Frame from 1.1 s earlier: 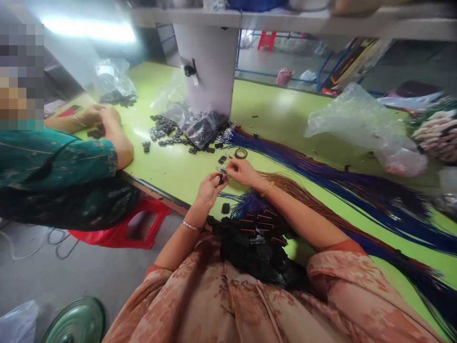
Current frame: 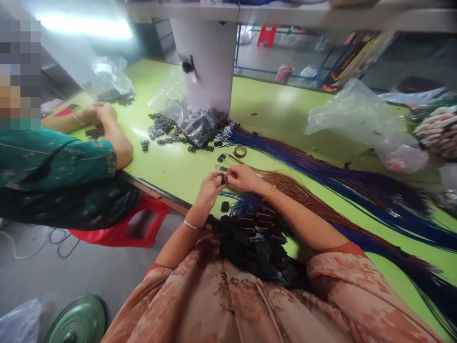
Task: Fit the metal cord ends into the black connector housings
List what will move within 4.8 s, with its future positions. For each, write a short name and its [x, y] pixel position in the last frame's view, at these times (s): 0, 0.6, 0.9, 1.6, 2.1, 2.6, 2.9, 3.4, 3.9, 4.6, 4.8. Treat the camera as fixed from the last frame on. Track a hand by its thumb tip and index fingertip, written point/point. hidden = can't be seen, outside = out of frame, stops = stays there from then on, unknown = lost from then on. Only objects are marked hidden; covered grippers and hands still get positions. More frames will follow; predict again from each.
small black connector housing: [222, 157] [222, 157] [222, 157] [197, 155] [207, 173] [210, 174] [210, 174] [212, 178] [211, 176] [216, 176] [216, 176]
thin blue cord with metal end: hidden hidden hidden [217, 168] [215, 171] [215, 174] [215, 176] [215, 179] [221, 182] hidden hidden
left hand: [222, 178]/[221, 175] [286, 222]/[287, 213] [249, 186]/[251, 186] [205, 157]/[203, 154] [206, 174]/[206, 167] [209, 177]/[208, 170] [211, 178]/[208, 172] [214, 181]/[209, 177] [214, 180]/[211, 172] [215, 175]/[214, 170] [215, 176]/[215, 171]
right hand: [227, 178]/[228, 181] [225, 183]/[226, 185] [219, 189]/[218, 192] [219, 181]/[218, 182] [217, 179]/[219, 180] [216, 179]/[221, 182] [216, 180]/[221, 183] [217, 183]/[218, 186] [234, 165]/[235, 166] [222, 176]/[224, 179] [223, 178]/[225, 180]

